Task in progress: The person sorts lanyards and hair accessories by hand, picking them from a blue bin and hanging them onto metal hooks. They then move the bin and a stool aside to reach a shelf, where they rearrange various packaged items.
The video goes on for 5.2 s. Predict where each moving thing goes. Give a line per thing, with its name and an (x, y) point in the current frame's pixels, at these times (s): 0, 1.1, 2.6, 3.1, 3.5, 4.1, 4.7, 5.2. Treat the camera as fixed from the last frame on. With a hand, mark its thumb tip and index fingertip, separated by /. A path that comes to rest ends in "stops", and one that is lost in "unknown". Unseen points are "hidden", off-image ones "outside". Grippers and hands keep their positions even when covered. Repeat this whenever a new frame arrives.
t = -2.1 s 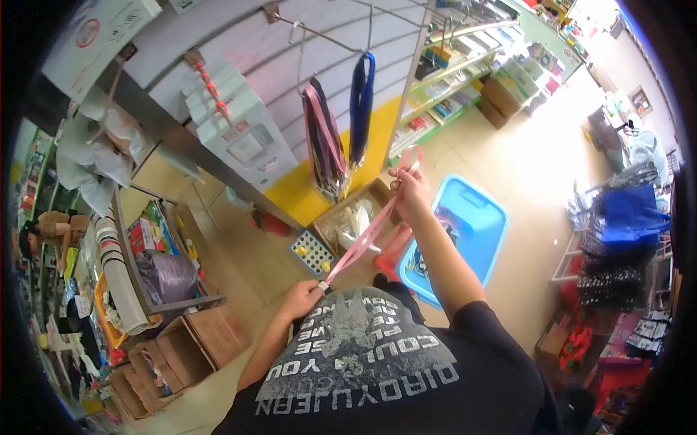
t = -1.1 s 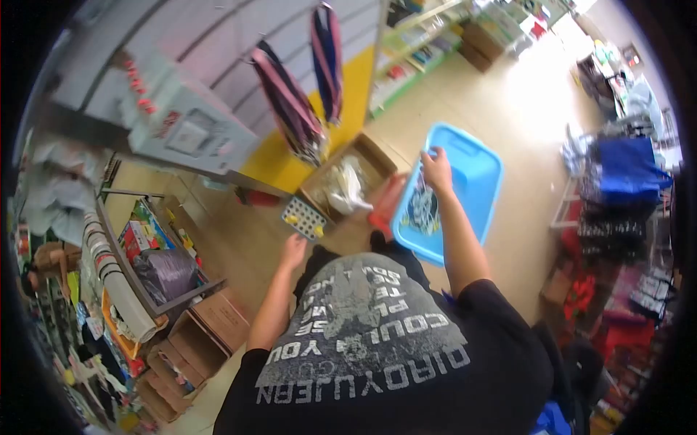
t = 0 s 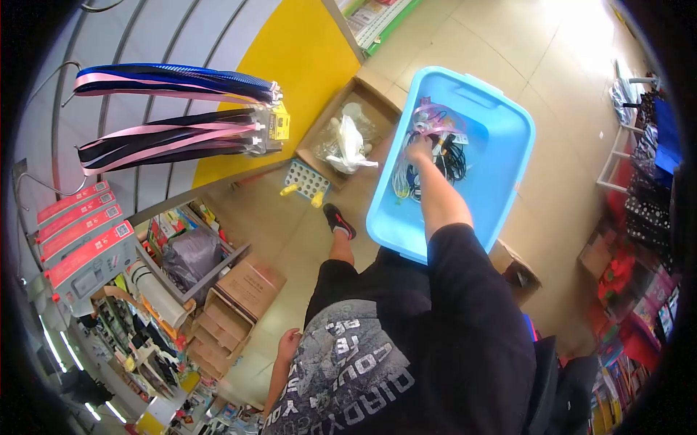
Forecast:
pink lanyard: hidden (297, 274) (225, 257) (162, 168) (169, 155) (118, 96) stops
left hand: (297, 334)/(299, 329) (318, 276)/(320, 251) (244, 309)/(248, 305) (193, 288)/(198, 275) (224, 257)/(224, 242) (272, 306)/(273, 302) (290, 316)/(288, 309) (289, 305)/(288, 300)
right hand: (408, 153)/(417, 138) (311, 308)/(291, 275) (158, 182)/(156, 176) (29, 171)/(27, 168) (159, 97)/(179, 68) (442, 204)/(445, 202) (423, 147)/(430, 137) (435, 156)/(432, 144)

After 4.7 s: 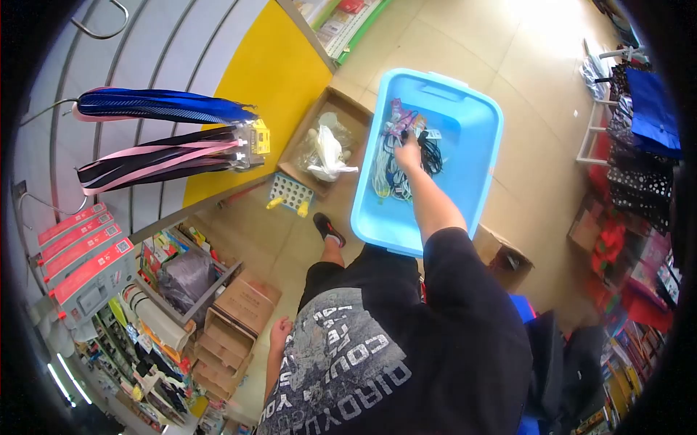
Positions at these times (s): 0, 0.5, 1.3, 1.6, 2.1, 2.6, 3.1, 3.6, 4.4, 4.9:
white cord bundle with pink tag: (399, 152) (393, 155) (342, 240) (309, 234) (242, 248) (223, 141) (134, 62) (191, 80) (202, 136) (188, 156)
left hand: (289, 323)/(287, 316) (287, 312)/(285, 307) (344, 235)/(338, 209) (292, 218)/(289, 187) (96, 43)/(70, 47) (114, 34)/(128, 18) (110, 44)/(128, 28) (161, 73)/(180, 40) (257, 177)/(262, 164) (254, 193)/(255, 179)
right hand: (397, 145)/(403, 135) (408, 152)/(404, 142) (353, 228)/(345, 219) (309, 205)/(302, 188) (210, 208)/(216, 174) (178, 77)/(196, 20) (133, 19)/(122, 17) (205, 109)/(209, 65) (415, 178)/(416, 162) (409, 153)/(413, 146)

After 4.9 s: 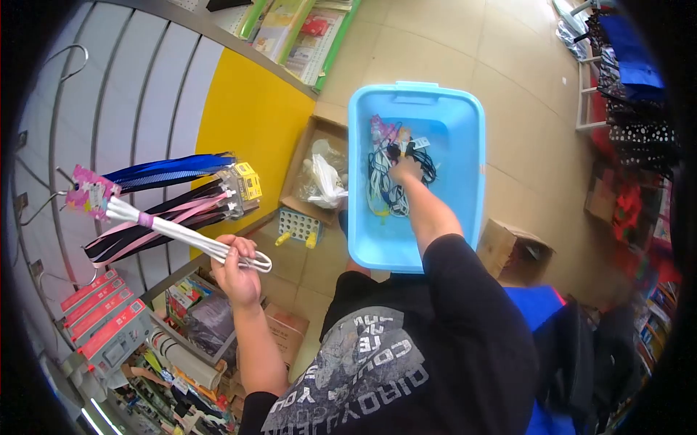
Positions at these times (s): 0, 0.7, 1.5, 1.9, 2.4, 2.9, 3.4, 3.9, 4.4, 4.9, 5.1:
white cord bundle with pink tag: (169, 228) (171, 222) (185, 206) (183, 198) (189, 187) (195, 177) (211, 172) (195, 204) hidden hidden hidden
white cord bundle with orange tag: (400, 165) (380, 176) (404, 208) (378, 232) (109, 273) (125, 212) (168, 229) (187, 198) (167, 205) (165, 217) (175, 210)
white cord bundle with pink tag: hidden hidden hidden hidden hidden hidden hidden hidden (377, 168) (382, 153) (397, 161)
left hand: (233, 251)/(231, 238) (235, 256)/(236, 246) (239, 259)/(241, 251) (235, 261)/(238, 256) (234, 248)/(241, 242) (236, 239)/(242, 233) (241, 226)/(239, 210) (212, 237)/(204, 207) (234, 227)/(239, 228) (243, 230)/(247, 230) (248, 230)/(255, 232)
right hand: (396, 169)/(400, 160) (384, 183)/(380, 169) (412, 200)/(422, 201) (384, 234)/(395, 223) (76, 262)/(80, 243) (96, 186)/(104, 188) (170, 245)/(173, 212) (222, 260)/(220, 236) (382, 170)/(381, 155) (373, 155)/(376, 132) (392, 174)/(392, 149)

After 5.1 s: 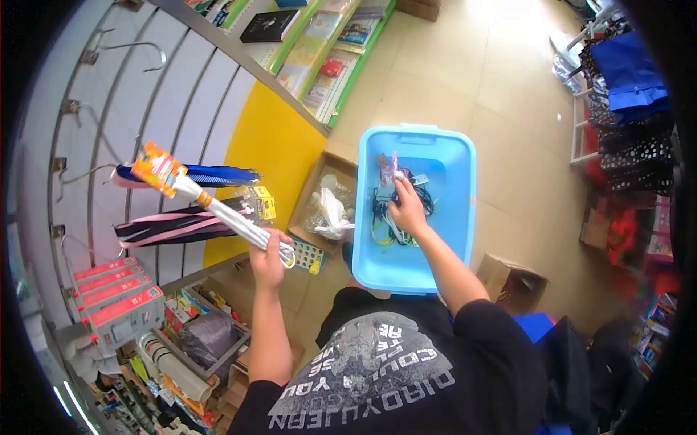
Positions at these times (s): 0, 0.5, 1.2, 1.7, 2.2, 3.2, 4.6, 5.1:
white cord bundle with orange tag: (215, 207) (232, 192) (232, 192) (241, 187) hidden hidden (236, 187) (251, 177)
white cord bundle with pink tag: (399, 190) (334, 250) (156, 192) (250, 185) (230, 180) (209, 211) (242, 183) (261, 176)
white cord bundle with pink tag: hidden hidden hidden hidden (373, 252) (390, 189) (219, 196) (267, 172)
left hand: (274, 233)/(279, 236) (275, 244)/(281, 246) (273, 254)/(277, 257) (274, 245)/(275, 224) (275, 247)/(286, 224) (280, 235)/(278, 233) (273, 252)/(276, 254) (287, 243)/(286, 225)
right hand: (394, 202)/(395, 180) (331, 220)/(331, 227) (163, 180)/(154, 185) (270, 252)/(267, 217) (302, 269)/(292, 244) (388, 191)/(391, 177) (169, 172)/(165, 153) (282, 256)/(281, 244)

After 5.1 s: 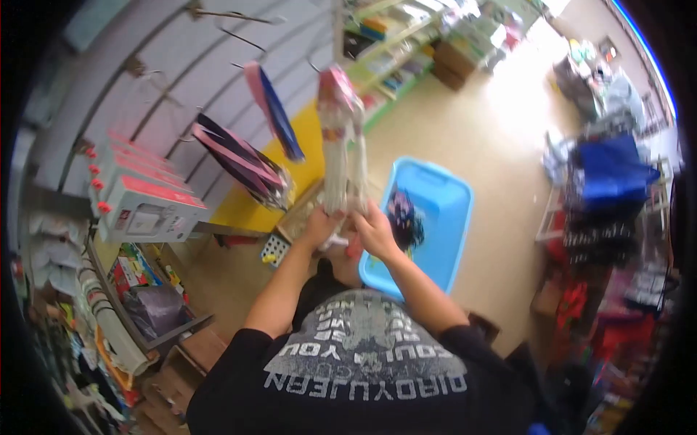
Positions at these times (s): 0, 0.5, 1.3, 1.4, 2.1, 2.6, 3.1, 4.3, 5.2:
white cord bundle with orange tag: (332, 147) hidden hidden hidden hidden hidden (312, 145) (322, 143) hidden
white cord bundle with pink tag: (357, 147) (304, 142) (303, 153) (302, 152) (289, 152) (306, 148) (328, 146) (342, 143) (272, 151)
black cord bundle with pink tag: hidden hidden (402, 219) (402, 219) (407, 211) (445, 211) (416, 118) (355, 142) (280, 144)
left hand: (344, 211)/(339, 199) (342, 207)/(338, 204) (343, 206)/(339, 201) (345, 206)/(340, 200) (342, 204)/(339, 199) (335, 210)/(334, 207) (319, 209)/(318, 203) (331, 210)/(330, 200) (341, 196)/(339, 201)
right hand: (354, 213)/(351, 205) (393, 232)/(394, 227) (407, 232)/(405, 225) (410, 239)/(409, 235) (407, 215)/(406, 208) (450, 205)/(454, 197) (423, 108)/(423, 90) (333, 177)/(332, 158) (400, 228)/(405, 219)

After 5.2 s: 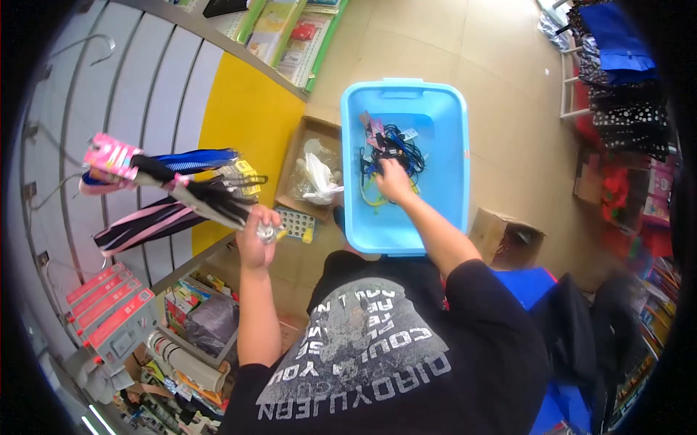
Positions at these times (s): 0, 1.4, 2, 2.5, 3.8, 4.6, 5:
white cord bundle with pink tag: (180, 192) (221, 157) (219, 150) (227, 133) (228, 120) stops
black cord bundle with pink tag: (180, 183) (236, 156) (236, 154) (243, 122) (204, 117) stops
black cord bundle with pink tag: (384, 158) (260, 113) (231, 128) (214, 120) (214, 120) (214, 120) hidden
blue plastic bin: (405, 166) (405, 166) (405, 166) (405, 166) (410, 159) (415, 124) (423, 84)
left hand: (256, 210)/(259, 215) (253, 220)/(259, 225) (249, 224)/(256, 226) (267, 212)/(273, 206) (314, 324)/(315, 321) (305, 312)/(306, 309) (309, 301)/(310, 300)
right hand: (379, 175)/(382, 160) (171, 138)/(161, 111) (140, 151)/(133, 134) (385, 200)/(394, 185) (444, 231)/(433, 233) (456, 196)/(449, 194) (460, 149)/(453, 148)

